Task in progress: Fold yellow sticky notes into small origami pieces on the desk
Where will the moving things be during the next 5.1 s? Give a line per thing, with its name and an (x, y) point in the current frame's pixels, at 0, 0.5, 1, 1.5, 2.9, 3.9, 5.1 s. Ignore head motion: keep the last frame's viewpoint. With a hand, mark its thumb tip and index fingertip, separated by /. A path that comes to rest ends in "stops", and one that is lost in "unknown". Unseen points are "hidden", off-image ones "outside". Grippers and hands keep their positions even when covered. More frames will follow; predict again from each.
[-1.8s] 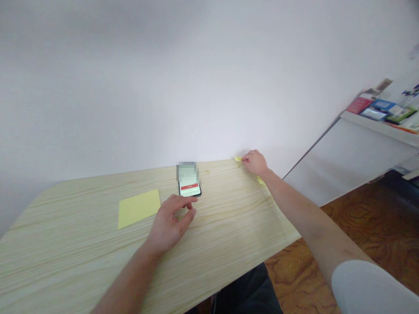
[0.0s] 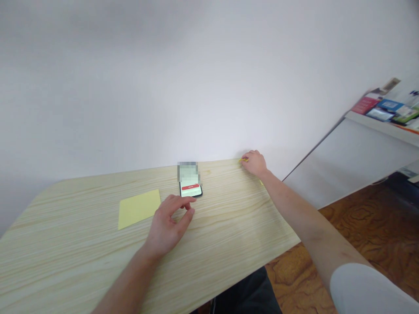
yellow sticky note sheet: (139, 208) (139, 208) (139, 208) (144, 211) (201, 241) (195, 246) (193, 237)
left hand: (192, 210)/(196, 202) (180, 201)/(182, 195) (141, 220)/(140, 204) (139, 216)/(141, 212) (192, 254)/(200, 247) (194, 262)/(198, 261) (186, 245)/(184, 229)
right hand: (243, 160)/(243, 160) (220, 185)/(218, 185) (195, 216)/(203, 222) (195, 218)/(202, 224) (214, 242)/(212, 243) (212, 257)/(204, 256) (209, 231)/(207, 230)

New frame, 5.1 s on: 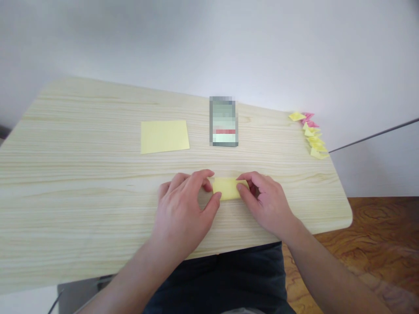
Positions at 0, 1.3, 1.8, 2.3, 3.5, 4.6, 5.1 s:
yellow sticky note sheet: (229, 188) (232, 186) (231, 198) (229, 199) stops
left hand: (214, 193)/(214, 176) (215, 194)/(215, 182) (215, 209)/(214, 195) (209, 215)/(213, 207) (207, 225)/(220, 214) stops
right hand: (242, 186)/(239, 184) (244, 186)/(239, 184) (237, 196)/(237, 189) (236, 197)/(235, 190) (233, 194)/(229, 191) (237, 190)/(233, 179) (237, 191)/(233, 180)

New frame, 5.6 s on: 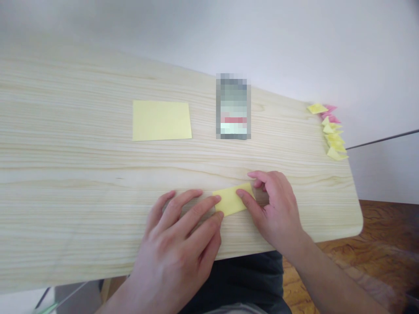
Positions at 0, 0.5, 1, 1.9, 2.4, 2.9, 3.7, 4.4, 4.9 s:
yellow sticky note sheet: (233, 199) (236, 199) (238, 202) (243, 206) (243, 204) (242, 205) (248, 204) (245, 216) (242, 207)
left hand: (216, 226)/(226, 221) (214, 233)/(227, 222) (215, 236)/(227, 224) (227, 222)/(231, 214) (226, 219)/(230, 213) (228, 218)/(231, 211) (237, 200)/(233, 196) (236, 207)/(222, 218) (236, 210)/(232, 205)
right hand: (243, 192)/(249, 177) (241, 199)/(250, 184) (246, 208)/(267, 179) (253, 214)/(251, 202) (250, 219)/(251, 198) (250, 216)/(247, 202) (261, 203)/(253, 198) (263, 206)/(253, 206) (256, 208)/(251, 202)

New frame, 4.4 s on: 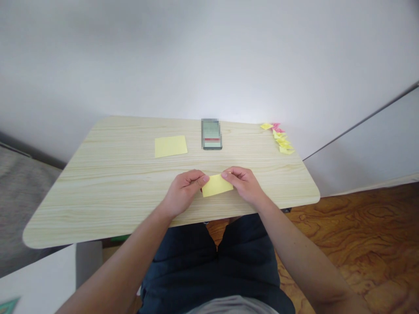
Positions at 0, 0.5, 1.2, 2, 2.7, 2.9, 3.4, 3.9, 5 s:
yellow sticky note sheet: (217, 184) (215, 181) (211, 183) (215, 168) (204, 158) (204, 155) (210, 155) stops
left hand: (209, 177)/(205, 189) (211, 181)/(210, 181) (212, 177)/(210, 179) (217, 158)/(215, 161) (208, 148)/(209, 155) (209, 148)/(209, 154) (210, 151)/(212, 152) stops
right hand: (223, 175)/(222, 180) (223, 179)/(221, 178) (217, 182)/(217, 186) (219, 163)/(220, 168) (212, 156)/(207, 153) (212, 158)/(209, 157) (217, 151)/(217, 150) (217, 152)/(218, 151) (216, 153)/(215, 154)

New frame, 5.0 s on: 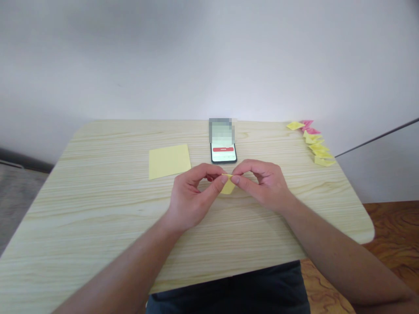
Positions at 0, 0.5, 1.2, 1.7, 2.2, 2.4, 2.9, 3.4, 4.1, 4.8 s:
yellow sticky note sheet: (228, 184) (228, 179) (227, 179) (227, 180) (228, 181) (227, 180) (228, 176) (231, 177) (230, 181) (227, 174)
left hand: (227, 181)/(225, 176) (226, 179)/(224, 176) (224, 177)/(223, 175) (224, 177)/(222, 175) (225, 177)/(222, 178) (225, 176)/(223, 177) (215, 172)/(222, 170) (221, 180)/(221, 179) (222, 176)/(223, 179) (227, 177)/(224, 150)
right hand: (234, 180)/(233, 180) (235, 180)/(235, 175) (235, 178)/(236, 176) (239, 176)/(239, 173) (239, 177)/(239, 176) (239, 176)/(237, 174) (240, 173)/(240, 169) (236, 176)/(236, 174) (237, 176)/(237, 177) (236, 180)/(235, 178)

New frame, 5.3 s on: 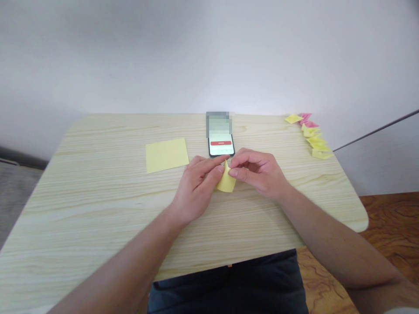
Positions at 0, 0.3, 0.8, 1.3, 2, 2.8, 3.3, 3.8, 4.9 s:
yellow sticky note sheet: (227, 178) (226, 180) (228, 175) (227, 170) (225, 168) (227, 157) (225, 157) (226, 158) (228, 164)
left hand: (222, 168)/(228, 156) (224, 168)/(232, 164) (226, 172)/(228, 171) (224, 168)/(222, 161) (221, 162)/(222, 157) (225, 163)/(224, 158) (221, 164)/(221, 163) stops
right hand: (232, 174)/(231, 170) (232, 173)/(230, 169) (231, 171)/(230, 161) (232, 168)/(233, 165) (233, 166)/(235, 165) (233, 166)/(234, 153) (233, 167)/(239, 146) (232, 168)/(228, 166) (234, 167)/(235, 152)

